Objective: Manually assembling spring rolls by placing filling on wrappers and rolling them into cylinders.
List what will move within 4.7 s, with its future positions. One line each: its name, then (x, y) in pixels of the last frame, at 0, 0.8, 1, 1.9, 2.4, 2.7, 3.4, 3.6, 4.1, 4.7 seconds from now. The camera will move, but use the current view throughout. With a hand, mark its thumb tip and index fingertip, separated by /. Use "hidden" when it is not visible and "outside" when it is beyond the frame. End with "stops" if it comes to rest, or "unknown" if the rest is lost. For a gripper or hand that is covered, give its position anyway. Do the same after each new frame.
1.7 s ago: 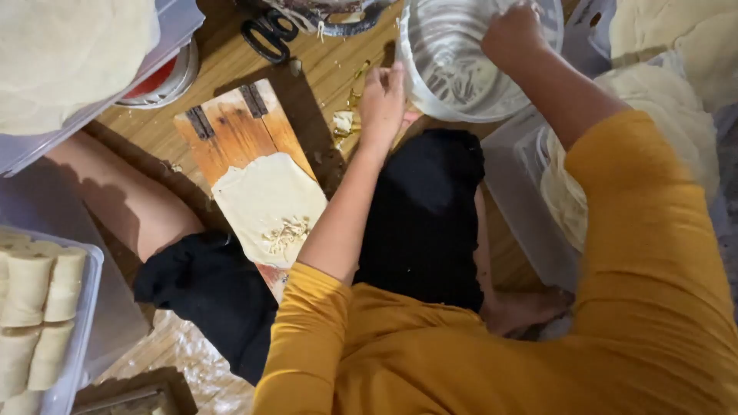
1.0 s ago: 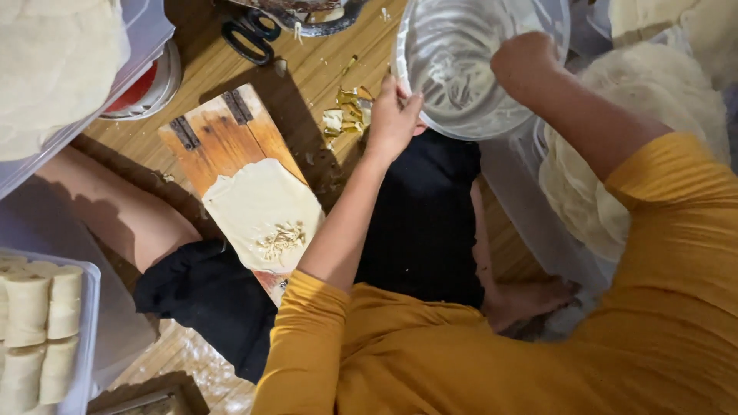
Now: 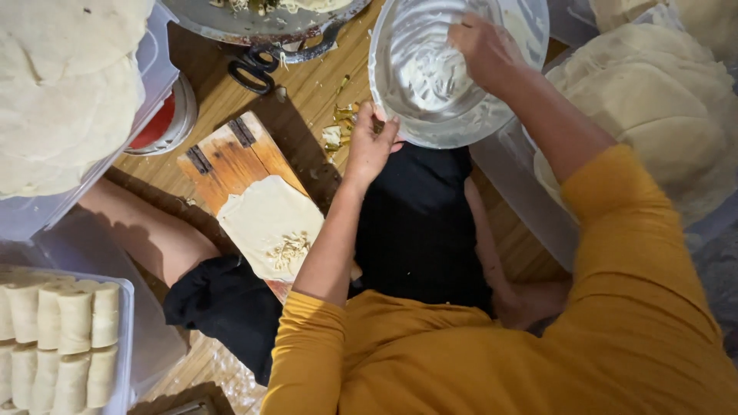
clear plastic mayonnaise tub: (458, 65) (453, 62) (455, 63) (450, 68) (447, 65) (441, 61) (405, 76) stops
metal spoon: (447, 67) (452, 78) (454, 63) (443, 88) (403, 106) (383, 86) (291, 242) (270, 284) (267, 286) (254, 289)
left hand: (395, 121)/(388, 112) (392, 122)/(385, 114) (394, 122)/(386, 114) (392, 124)/(383, 109) (392, 125)/(383, 106) (390, 123)/(380, 117) (216, 265)/(210, 254) (218, 323)/(215, 314) (227, 317)/(226, 311) (229, 316)/(227, 309)
right hand: (459, 42)/(453, 39) (466, 61)/(464, 64) (469, 40)/(475, 33) (490, 95)/(492, 94) (423, 113)/(424, 111) (400, 98)/(402, 93) (337, 225)/(342, 225) (306, 267)/(311, 264) (309, 269)/(305, 268) (299, 272)/(294, 271)

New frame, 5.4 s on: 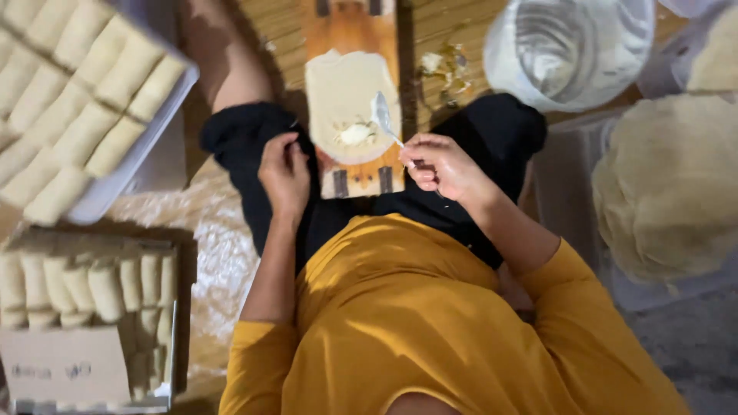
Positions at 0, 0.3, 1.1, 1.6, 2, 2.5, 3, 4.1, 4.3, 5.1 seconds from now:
metal spoon: (387, 124) (559, 61) (545, 81) (448, 97) (360, 143) (464, 116) (552, 93) stops
left hand: (291, 147)/(296, 139) (304, 142)/(306, 130) (308, 145)/(308, 135) (334, 174)/(335, 167) (345, 177)/(348, 173) (357, 170)/(355, 172) (373, 170)/(358, 165) (327, 141)/(317, 148) (333, 143)/(320, 146) (371, 170)/(359, 139)
right hand: (412, 149)/(415, 150) (579, 56)/(578, 56) (561, 90)/(553, 90) (478, 116)/(480, 116) (387, 158)/(393, 158) (551, 123)/(526, 79) (431, 122)/(437, 121) (376, 134)/(384, 138) (373, 139)/(382, 136) (379, 137)/(378, 132)

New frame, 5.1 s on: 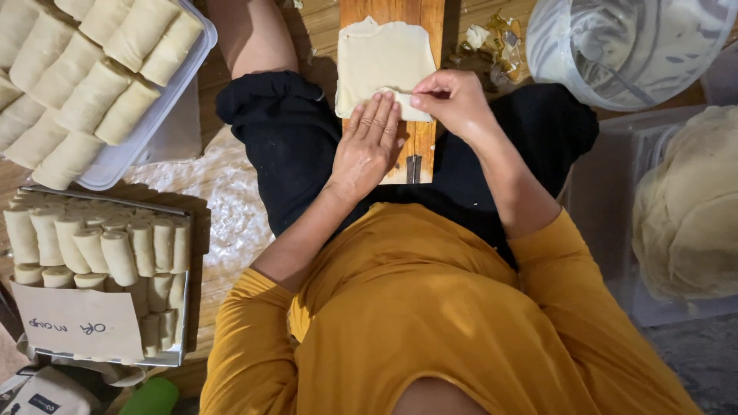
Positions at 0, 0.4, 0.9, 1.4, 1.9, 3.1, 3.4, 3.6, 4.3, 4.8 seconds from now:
filled spring roll wrapper: (384, 71) (385, 68) (378, 60) (374, 58) (380, 60) (392, 67) (385, 70) (373, 66) (364, 55) (378, 72)
left hand: (401, 138)/(394, 102) (405, 136)/(417, 109) (406, 121)/(412, 111) (383, 111)/(385, 91) (403, 99)/(396, 95) (395, 87)/(388, 89) (377, 76)/(382, 67) (346, 118)/(320, 100) (329, 110)/(327, 110) (366, 118)/(356, 112)
right hand: (414, 102)/(414, 96) (414, 157)/(421, 139) (410, 165)/(428, 138) (385, 167)/(419, 127) (404, 169)/(431, 129) (406, 128)/(407, 120) (410, 127)/(409, 110) (392, 118)/(389, 109) (348, 109)/(344, 107) (361, 54)/(359, 20)

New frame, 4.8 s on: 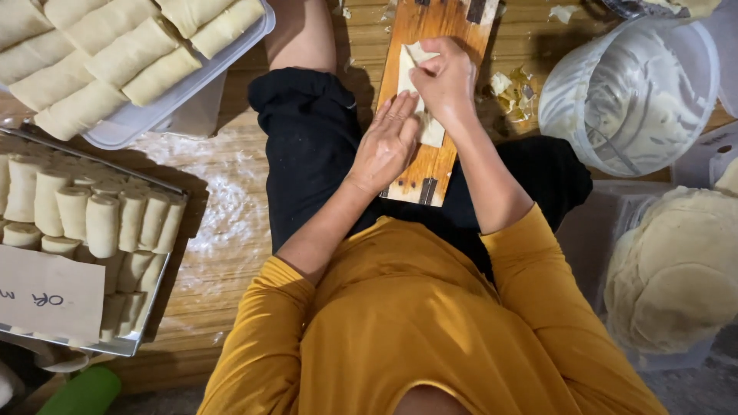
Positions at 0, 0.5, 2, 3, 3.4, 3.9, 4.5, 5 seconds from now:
filled spring roll wrapper: (417, 95) (418, 92) (436, 96) (423, 91) (429, 96) (437, 99) stops
left hand: (417, 131)/(410, 124) (418, 138)/(414, 122) (412, 89)/(414, 58) (418, 127)/(413, 115) (427, 136)/(422, 115) (420, 146)/(416, 128) (414, 119)/(417, 116) (421, 136)/(431, 108)
right hand: (419, 74)/(425, 45) (426, 72)/(429, 48) (475, 86)/(473, 79) (420, 65)/(420, 70) (422, 61)/(425, 61) (434, 153)/(447, 132) (452, 130)/(445, 127) (440, 143)/(448, 117)

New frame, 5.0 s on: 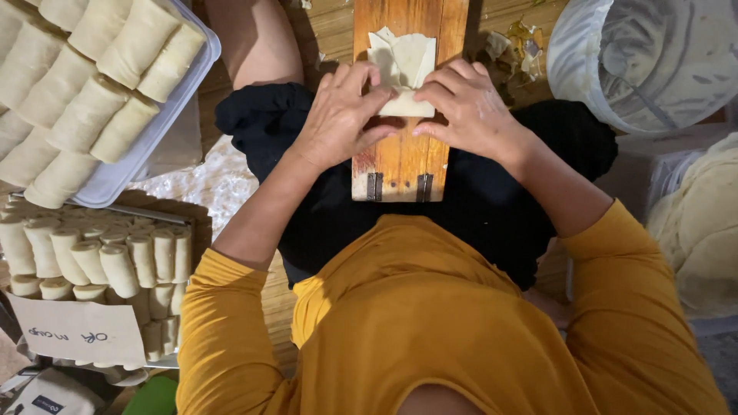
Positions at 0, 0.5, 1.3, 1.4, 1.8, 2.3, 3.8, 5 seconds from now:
filled spring roll wrapper: (402, 83) (404, 73) (406, 42) (408, 39) (407, 39) (398, 76) (375, 103) outside
left hand: (388, 129)/(390, 97) (382, 71)/(378, 67) (381, 21)/outside (391, 12)/(386, 8) (390, 55)/(395, 20) (385, 78)/(369, 60) (359, 128)/(369, 83) outside
right hand: (418, 128)/(419, 98) (428, 74)/(425, 66) (435, 21)/(426, 5) (431, 18)/(430, 19) (417, 59)/(426, 31) (419, 78)/(429, 59) (385, 120)/(368, 86) outside

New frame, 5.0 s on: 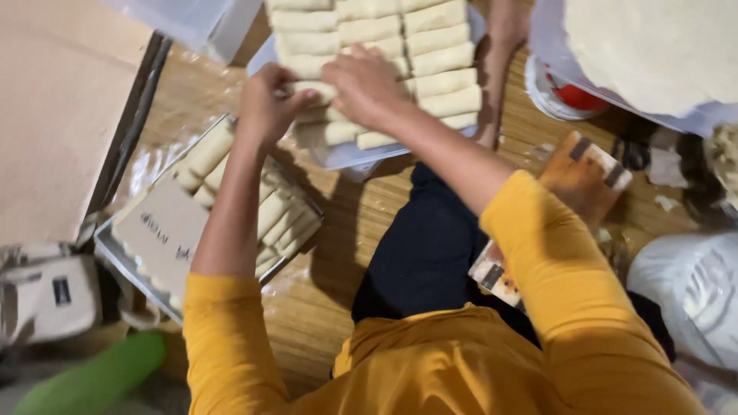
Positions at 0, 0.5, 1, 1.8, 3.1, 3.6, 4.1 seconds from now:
filled spring roll wrapper: (314, 93) (391, 22) outside stops
left hand: (314, 98)/(296, 86) (492, 66)/(505, 40) outside (669, 167)/(692, 145) (673, 158)/(692, 143) (702, 153)/(725, 141) outside
right hand: (342, 95)/(331, 86) (628, 63)/(612, 61) outside outside unknown

